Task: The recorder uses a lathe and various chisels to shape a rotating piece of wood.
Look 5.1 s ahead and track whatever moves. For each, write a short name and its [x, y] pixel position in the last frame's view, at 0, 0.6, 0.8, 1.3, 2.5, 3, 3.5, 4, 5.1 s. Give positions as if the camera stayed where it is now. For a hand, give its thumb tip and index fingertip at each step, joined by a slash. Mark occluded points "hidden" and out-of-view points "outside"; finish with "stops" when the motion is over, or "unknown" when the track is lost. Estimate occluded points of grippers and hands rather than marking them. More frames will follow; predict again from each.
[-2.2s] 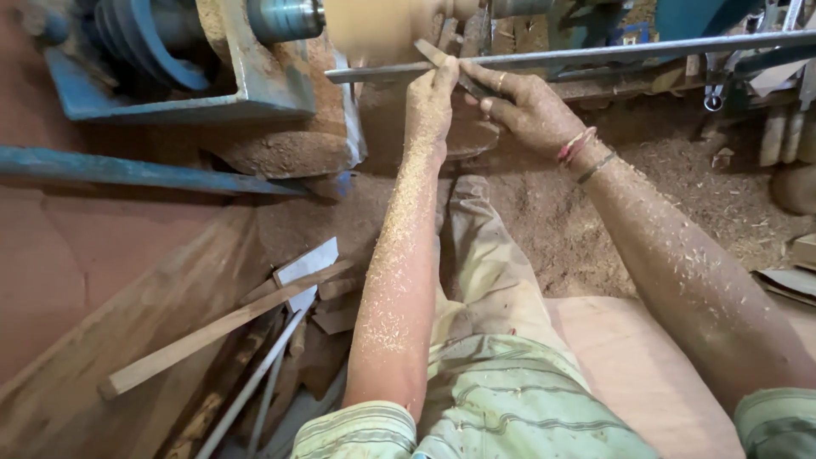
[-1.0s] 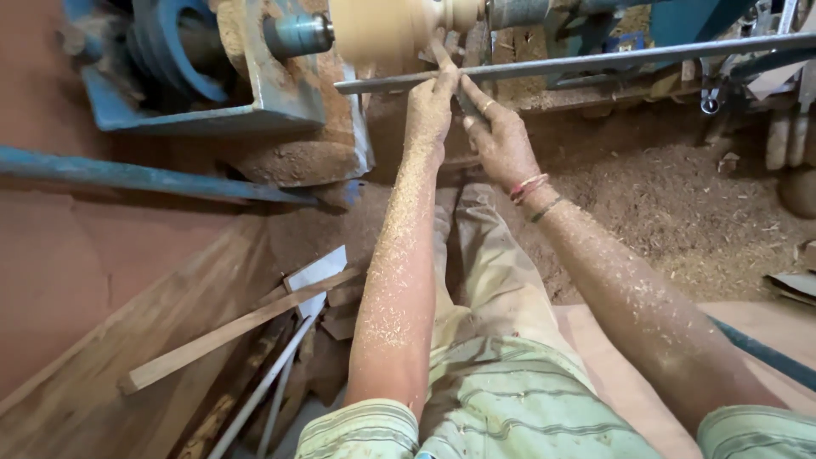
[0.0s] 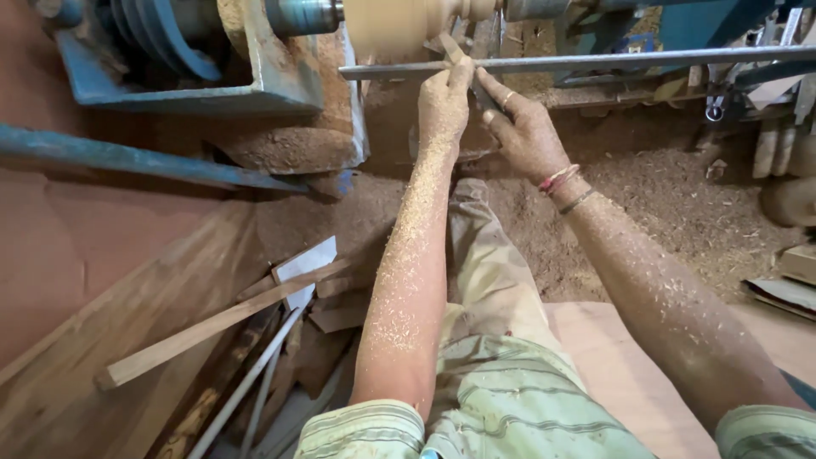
flat steel chisel with dark shank: [469, 73] [461, 68] [464, 71] [471, 73] [543, 137] [591, 102] hidden hidden hidden
wide pointed steel chisel: hidden hidden hidden hidden hidden hidden hidden [539, 138] [503, 103]
left hand: [465, 58]/[474, 81] [460, 55]/[481, 76] [461, 58]/[480, 74] [468, 58]/[477, 82] [479, 168]/[478, 180] [489, 124]/[476, 128] [505, 125]/[489, 135] [514, 206]/[510, 207] [507, 51]/[509, 79]
right hand: [487, 118]/[481, 67] [492, 105]/[474, 61] [492, 105]/[474, 62] [481, 120]/[483, 71] [542, 165]/[544, 146] [567, 130]/[584, 91] [547, 133]/[551, 113] [538, 174]/[537, 146] [489, 151]/[520, 103]

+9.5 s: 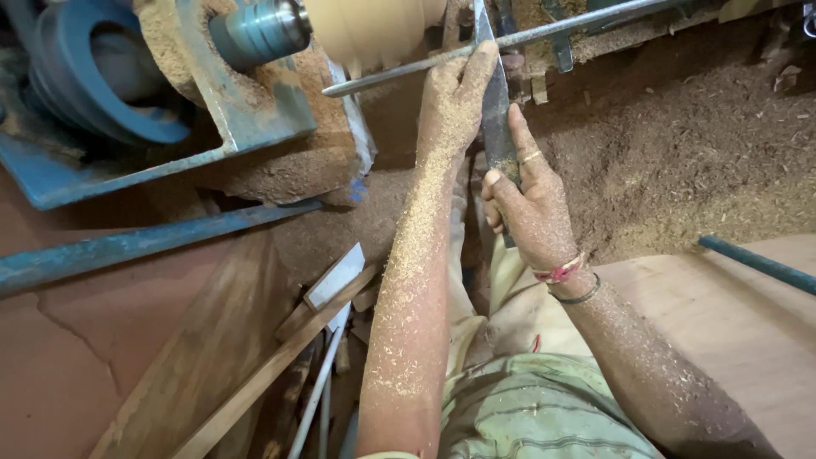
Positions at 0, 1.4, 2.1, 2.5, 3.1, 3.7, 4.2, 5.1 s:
wide pointed steel chisel: [495, 115] [491, 119] [492, 114] [493, 117] [499, 113] [496, 153] [551, 175] hidden
left hand: [491, 45]/[513, 62] [488, 49]/[509, 61] [487, 45]/[510, 59] [485, 46]/[509, 59] [491, 44]/[510, 57] [486, 125]/[497, 133] [482, 264]/[481, 272] [415, 296]/[424, 297]
right hand: [489, 178]/[517, 110] [488, 180]/[514, 112] [488, 178]/[514, 109] [486, 178]/[514, 107] [495, 175]/[520, 103] [508, 214]/[520, 154] [554, 220]/[561, 187] [574, 166]/[575, 142]

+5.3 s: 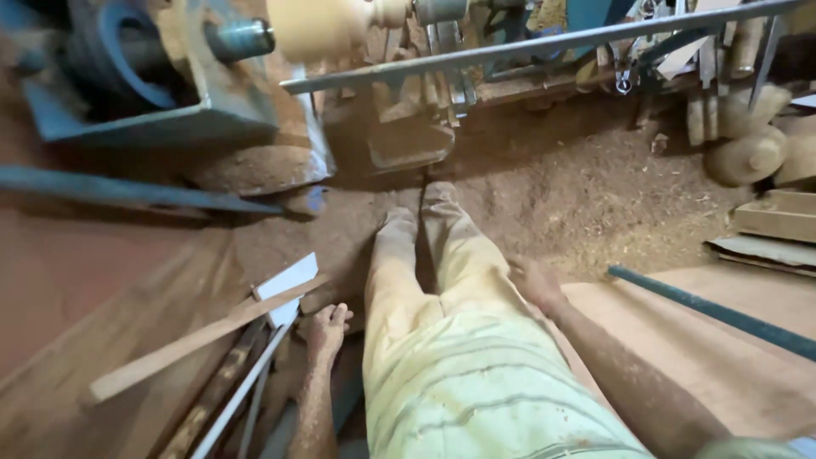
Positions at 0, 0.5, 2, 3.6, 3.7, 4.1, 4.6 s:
left hand: [342, 303]/[346, 308] [304, 356]/[305, 364] [310, 366]/[304, 370] unknown
right hand: [506, 273]/[506, 258] [540, 255]/[537, 246] [534, 291]/[530, 282] [543, 214]/[536, 208] [526, 207]/[518, 202] [450, 123]/[449, 118] [436, 130]/[448, 120]

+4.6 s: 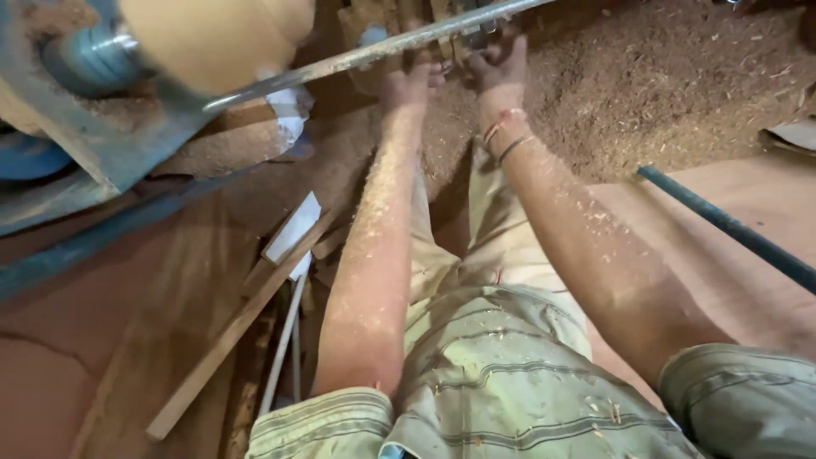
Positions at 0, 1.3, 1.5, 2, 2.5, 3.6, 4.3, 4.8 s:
flat steel chisel with dark shank: hidden [410, 166] [399, 138] [406, 93] [406, 93] [383, 94] [381, 94] [530, 156]
left hand: [432, 54]/[420, 50] [400, 160]/[419, 159] [400, 132]/[416, 132] [388, 94]/[450, 108] [386, 83]/[446, 95] [382, 87]/[411, 111] [387, 92]/[410, 120] outside
right hand: [464, 55]/[483, 35] [435, 216]/[438, 179] [441, 183]/[429, 153] [462, 134]/[435, 96] [452, 134]/[424, 101] [419, 159]/[407, 110] [417, 165]/[416, 115] [537, 209]/[552, 165]

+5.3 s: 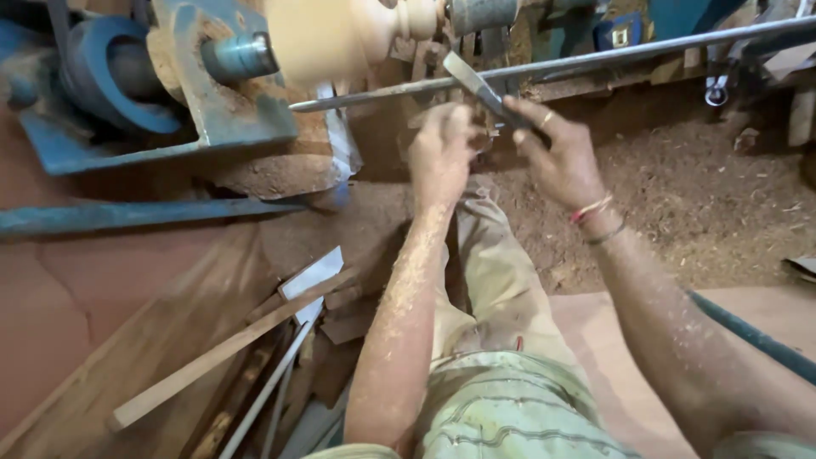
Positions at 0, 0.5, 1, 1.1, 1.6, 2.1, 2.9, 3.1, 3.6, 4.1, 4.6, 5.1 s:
flat steel chisel with dark shank: [487, 96] [478, 80] [480, 81] [481, 79] [462, 86] [451, 90] [434, 105] [416, 113] [402, 91] [411, 81] [408, 86] [405, 84]
left hand: [464, 105]/[460, 97] [470, 77]/[502, 89] [474, 76]/[506, 87] [475, 76]/[502, 85] [462, 82]/[484, 97] [450, 86]/[466, 102] [412, 141]/[416, 134] [399, 162]/[397, 153] [370, 135]/[364, 161] [370, 121]/[364, 145] stops
right hand: [517, 137]/[511, 100] [514, 108]/[498, 79] [513, 111]/[499, 83] [514, 114]/[499, 83] [491, 130]/[484, 94] [467, 146]/[468, 107] [421, 158]/[425, 127] [400, 157]/[402, 142] [385, 118]/[387, 121] [385, 104]/[386, 108] [387, 108]/[388, 116] [382, 110]/[384, 114]

